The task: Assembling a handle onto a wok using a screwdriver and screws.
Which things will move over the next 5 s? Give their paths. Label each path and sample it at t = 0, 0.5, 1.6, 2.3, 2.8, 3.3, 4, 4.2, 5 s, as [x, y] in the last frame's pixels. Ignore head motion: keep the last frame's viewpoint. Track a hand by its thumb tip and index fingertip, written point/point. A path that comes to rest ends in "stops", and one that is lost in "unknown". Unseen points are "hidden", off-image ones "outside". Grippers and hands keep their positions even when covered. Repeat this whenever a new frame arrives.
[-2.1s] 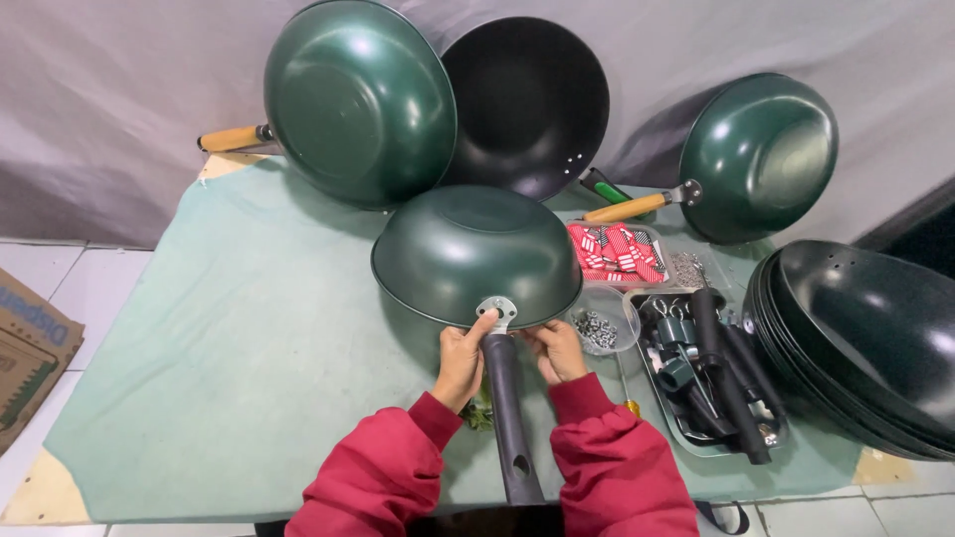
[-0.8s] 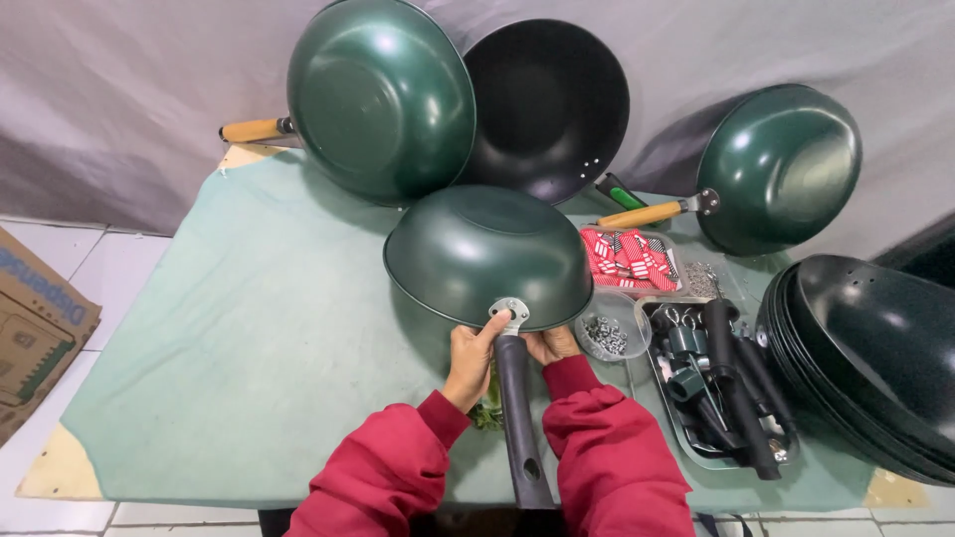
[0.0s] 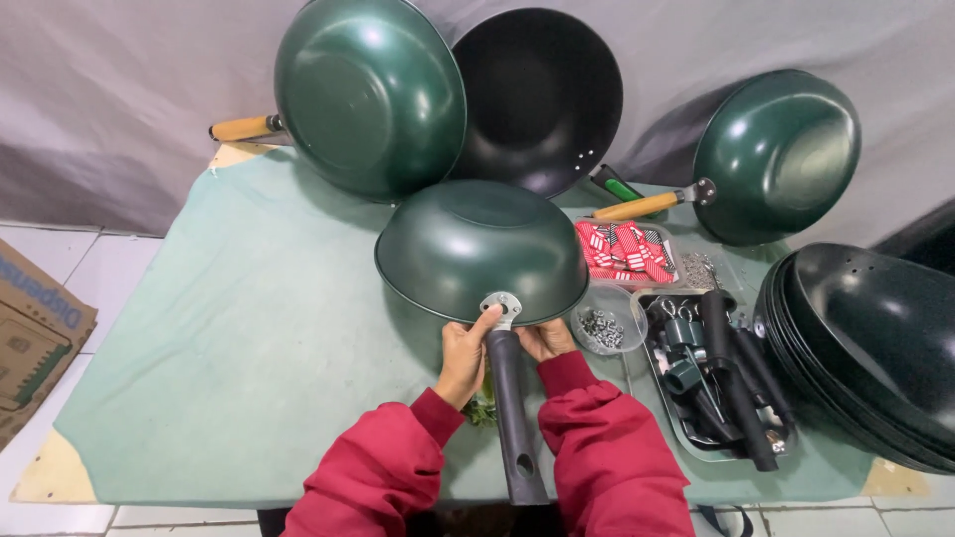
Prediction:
right hand: [517, 312]/[521, 282] [525, 325]/[526, 296] [615, 302]/[613, 305] [601, 306]/[608, 305] [543, 311]/[544, 303] [519, 318]/[517, 310] stops

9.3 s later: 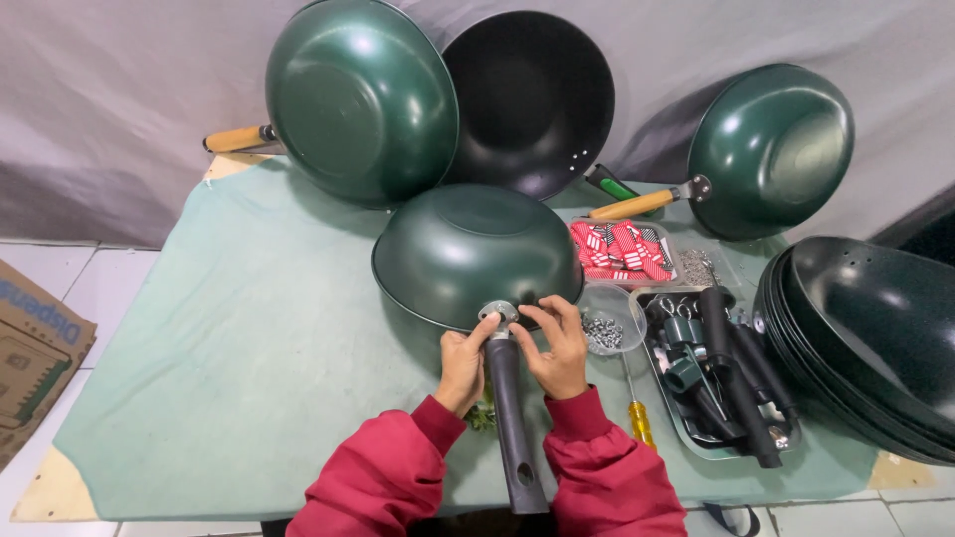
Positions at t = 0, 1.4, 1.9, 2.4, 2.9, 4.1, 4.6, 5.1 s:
black wok handle with metal bracket: [509, 413] [508, 408] [511, 411] [517, 408] stops
right hand: [515, 322]/[523, 309] [599, 298]/[600, 294] [591, 311]/[589, 307] [596, 314]/[593, 312] [597, 314]/[601, 310] [503, 315]/[501, 299] [505, 313]/[498, 298] [493, 314]/[501, 294]

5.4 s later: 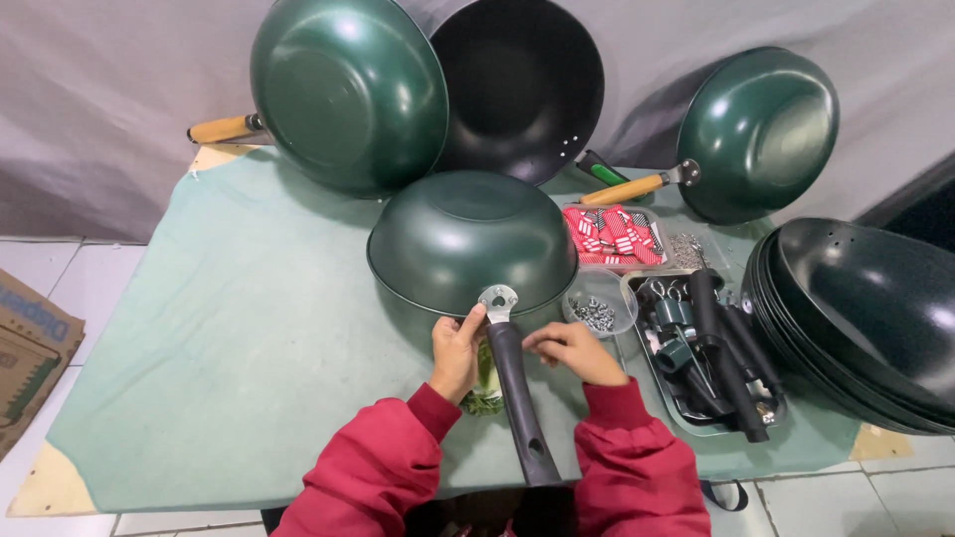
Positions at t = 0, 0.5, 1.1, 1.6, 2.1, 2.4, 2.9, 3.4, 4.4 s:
right hand: [540, 348]/[525, 343] [588, 310]/[587, 303] [592, 307]/[589, 308] [545, 297]/[548, 292] [479, 306]/[477, 305] [476, 306]/[474, 307] [476, 310]/[475, 309] [479, 310]/[474, 310] [474, 309]/[486, 311]

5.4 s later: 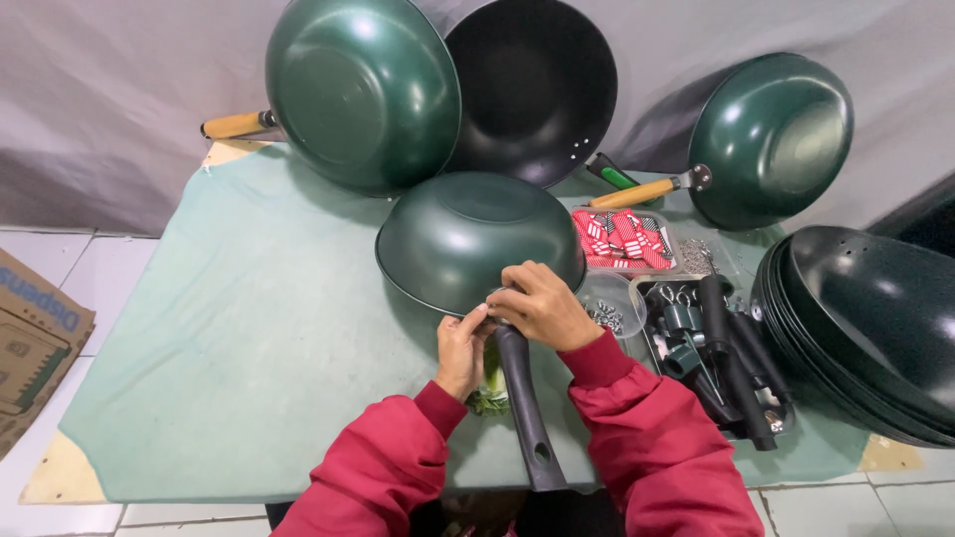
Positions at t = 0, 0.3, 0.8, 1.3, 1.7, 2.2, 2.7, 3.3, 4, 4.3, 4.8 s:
right hand: [488, 304]/[494, 301] [488, 306]/[487, 301] [501, 300]/[502, 304] [498, 303]/[502, 301] [508, 295]/[499, 301] [493, 303]/[495, 297] stops

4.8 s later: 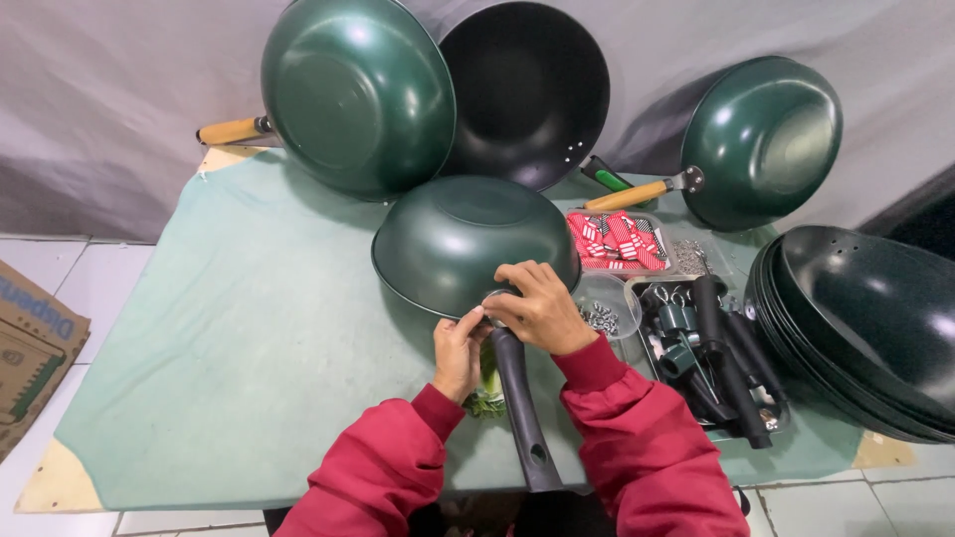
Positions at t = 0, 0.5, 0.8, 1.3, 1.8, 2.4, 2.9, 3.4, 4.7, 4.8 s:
dark green wok: [476, 248] [476, 247] [476, 247] [477, 246] [477, 246] [475, 250] [467, 260] [467, 267] [460, 273] [461, 274]
black wok handle with metal bracket: [518, 400] [519, 399] [518, 399] [520, 399] [519, 399] [512, 400] [490, 414] [486, 417] [451, 431] [452, 433]
green patterned cloth: [486, 389] [486, 389] [486, 389] [486, 389] [486, 389] [486, 389] [486, 389] [486, 389] [522, 367] [556, 366]
left hand: [481, 310]/[479, 311] [482, 310]/[480, 311] [482, 311]/[482, 310] [482, 309]/[481, 308] [482, 309]/[481, 307] [478, 311]/[474, 306] [464, 329]/[453, 320] [458, 346]/[439, 338] [408, 330]/[437, 289] [410, 330]/[438, 290]
right hand: [484, 305]/[490, 304] [484, 306]/[490, 305] [485, 306]/[487, 307] [487, 304]/[489, 305] [485, 305]/[491, 302] [498, 309]/[492, 308] [530, 334]/[522, 330] [530, 332]/[544, 327] [534, 379]/[525, 355] [571, 382]/[564, 357]

